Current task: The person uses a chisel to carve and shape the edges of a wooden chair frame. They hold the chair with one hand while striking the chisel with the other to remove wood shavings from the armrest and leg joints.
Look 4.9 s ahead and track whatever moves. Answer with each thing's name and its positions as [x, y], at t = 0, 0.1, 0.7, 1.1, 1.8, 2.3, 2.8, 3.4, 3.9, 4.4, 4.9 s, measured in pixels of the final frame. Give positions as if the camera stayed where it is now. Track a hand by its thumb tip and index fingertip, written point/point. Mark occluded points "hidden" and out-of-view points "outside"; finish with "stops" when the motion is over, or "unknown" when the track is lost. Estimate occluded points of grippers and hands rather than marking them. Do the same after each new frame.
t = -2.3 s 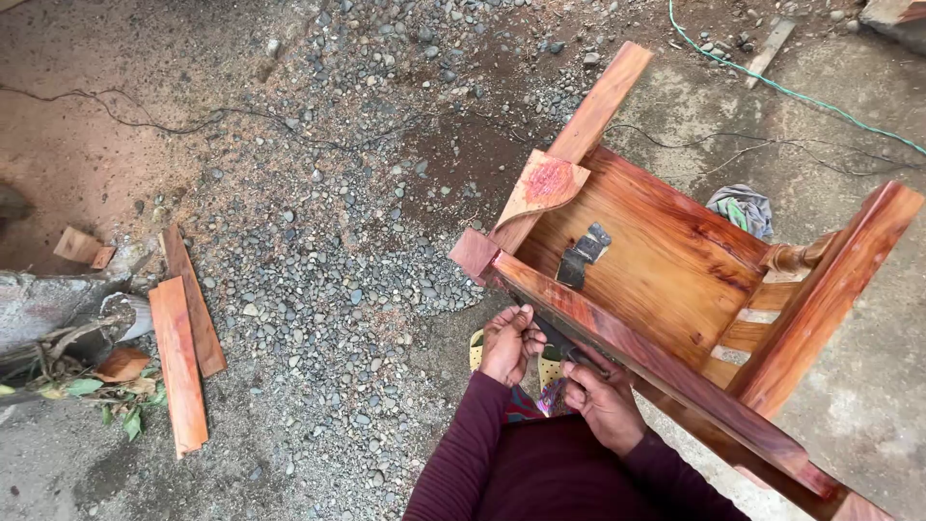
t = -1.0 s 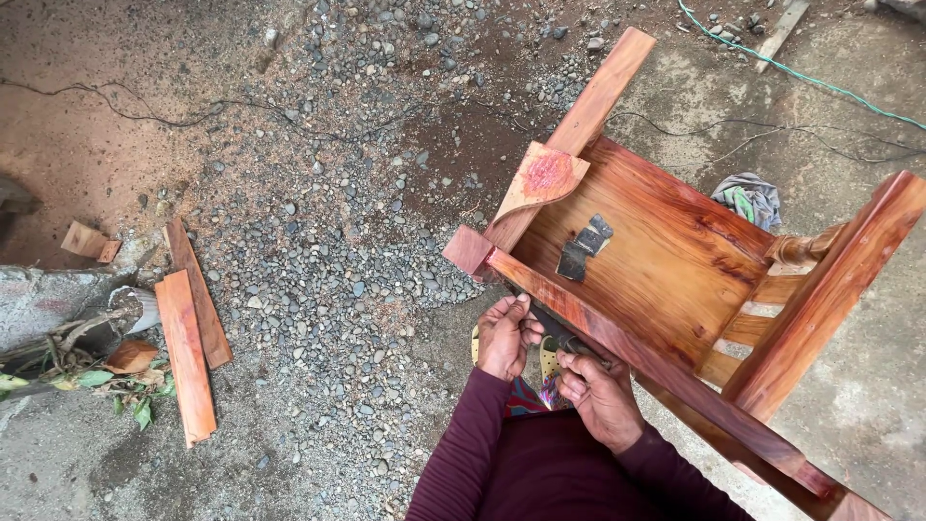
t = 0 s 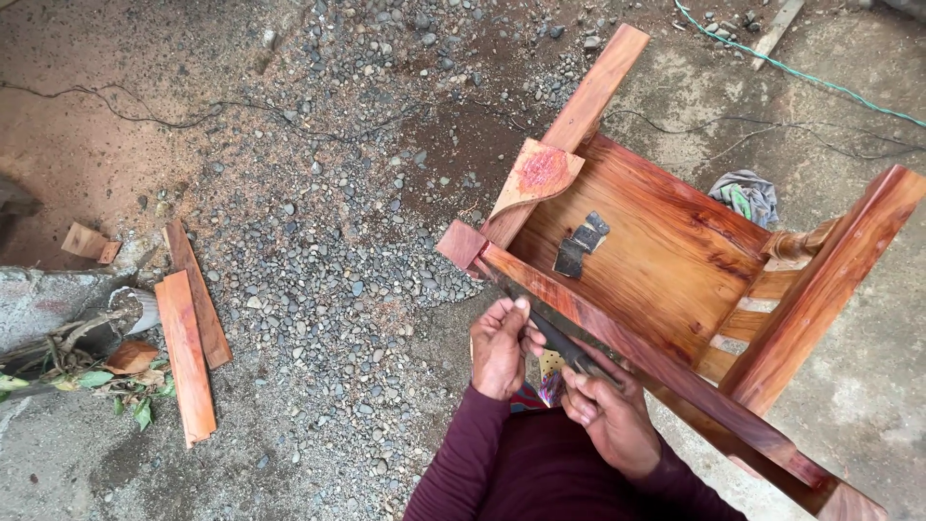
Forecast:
black-handled chisel: [547, 330] [554, 341] [555, 324] [554, 325] [553, 322] [548, 317] stops
left hand: [521, 302]/[528, 313] [526, 313]/[534, 319] [531, 300]/[537, 302] [531, 302]/[538, 302] [528, 296]/[535, 303] [524, 292]/[530, 297] [520, 288]/[528, 298] [516, 286]/[526, 294] [517, 287]/[529, 294] [528, 293]/[535, 299] [526, 287]/[533, 291]
right hand: [581, 381]/[569, 342] [585, 390]/[574, 351] [576, 356]/[572, 343] [577, 355]/[570, 347] [573, 351]/[568, 342] [575, 346]/[571, 344] [573, 348]/[577, 358] [571, 352]/[563, 342] [585, 368]/[574, 321] [575, 349]/[573, 337] [570, 338]/[568, 328]

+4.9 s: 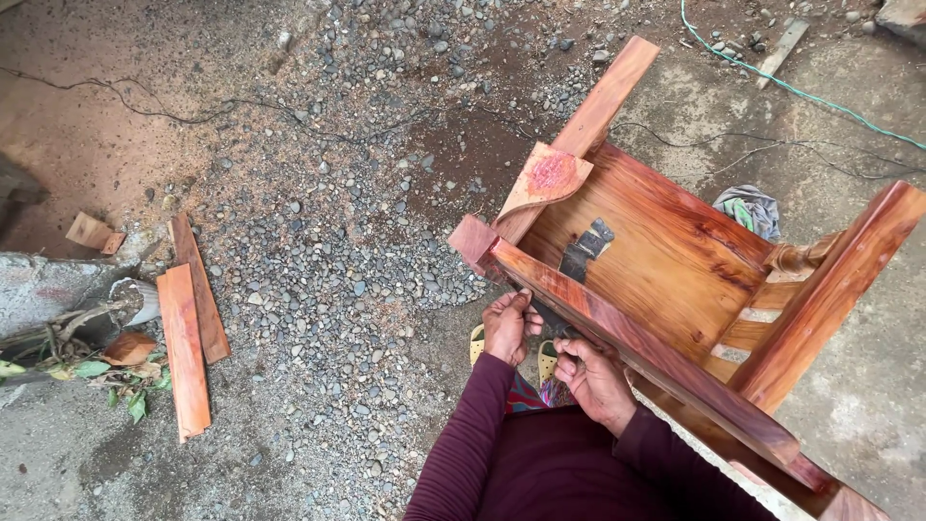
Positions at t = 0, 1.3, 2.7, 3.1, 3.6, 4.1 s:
black-handled chisel: [548, 316] [452, 360] [427, 208] [432, 206] [437, 208] [437, 213]
left hand: [524, 291]/[531, 295] [455, 343]/[466, 348] [460, 224]/[457, 212] [459, 227]/[458, 214] stops
right hand: [567, 343]/[566, 333] [658, 421]/[662, 370] [629, 330]/[644, 285] stops

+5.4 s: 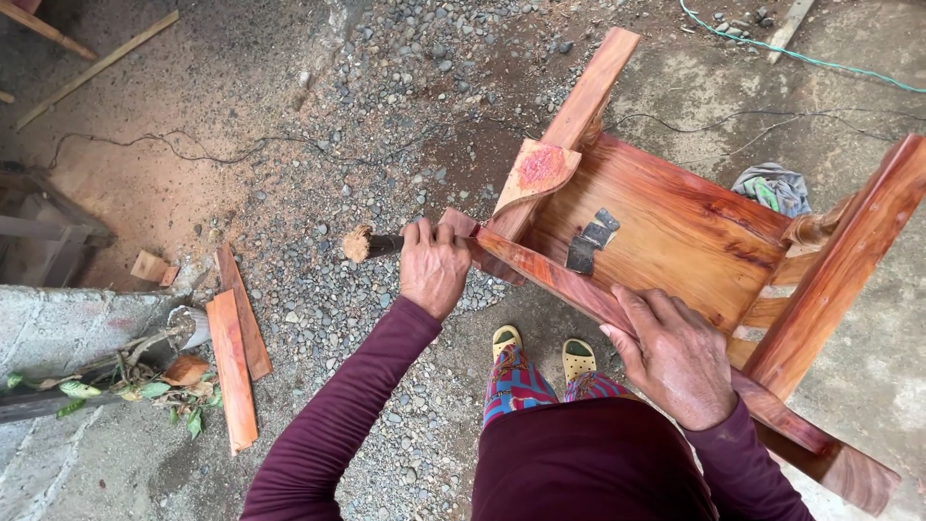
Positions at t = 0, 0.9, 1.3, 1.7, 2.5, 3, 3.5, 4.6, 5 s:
black-handled chisel: [417, 245] [414, 314] [439, 314] [442, 314] [468, 325] stops
left hand: [449, 252]/[442, 247] [441, 310]/[447, 301] [465, 308]/[464, 300] [466, 309]/[463, 300] [483, 303]/[477, 291] [493, 310]/[484, 300] [486, 305]/[479, 297] [488, 309]/[483, 305] [491, 308]/[485, 302]

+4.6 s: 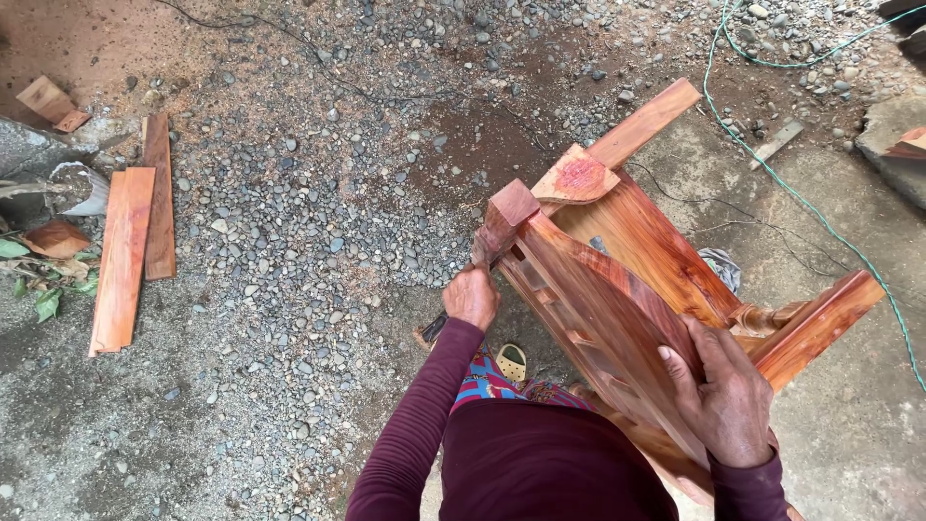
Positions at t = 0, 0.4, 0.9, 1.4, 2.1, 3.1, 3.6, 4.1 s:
left hand: [489, 287]/[485, 281] [494, 287]/[489, 279] [491, 286]/[487, 280] [493, 286]/[490, 280] [496, 272]/[493, 271] stops

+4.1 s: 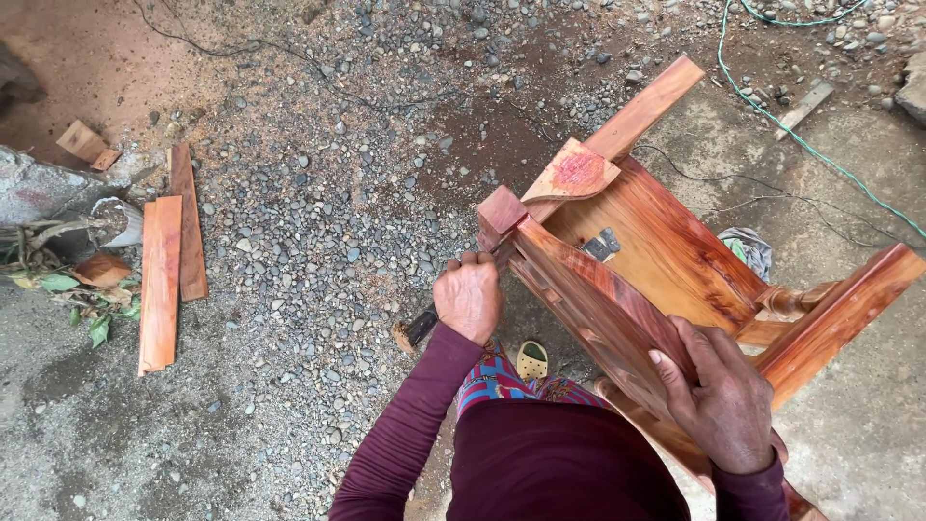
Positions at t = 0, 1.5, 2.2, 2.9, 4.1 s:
black-handled chisel: [456, 292] [395, 280] [458, 217] [498, 229] [487, 203]
left hand: [484, 286]/[480, 270] [402, 275]/[408, 270] [462, 220]/[474, 213] [525, 237]/[515, 223] [512, 207]/[495, 209]
right hand: [653, 355]/[678, 319] [629, 356]/[679, 312] [653, 308]/[688, 315] [655, 308]/[690, 304] [670, 324]/[699, 325]

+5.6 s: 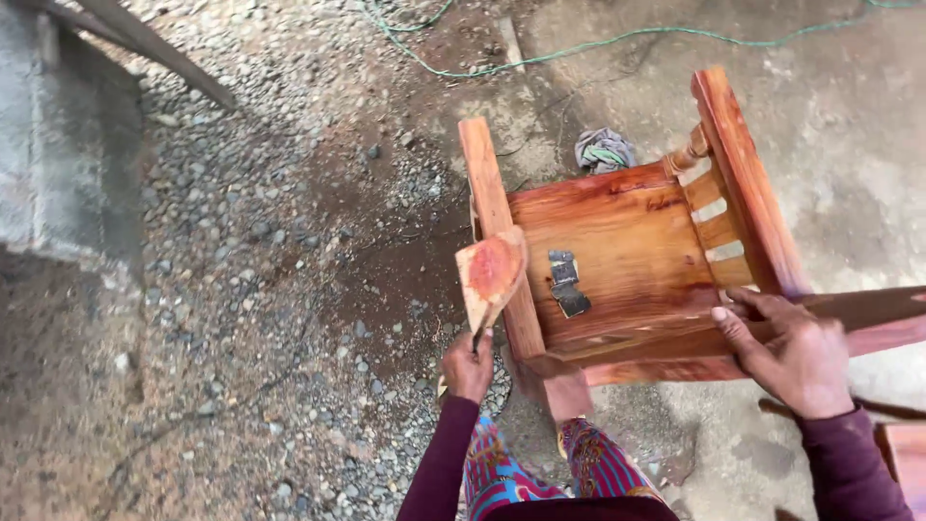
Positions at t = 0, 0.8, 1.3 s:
black-handled chisel: [473, 352] [461, 313] [430, 363]
left hand: [487, 332]/[480, 340] [490, 313]/[473, 300] [444, 379]/[469, 355]
right hand: [717, 318]/[739, 293] [774, 375]/[801, 373] [783, 413]/[809, 411]

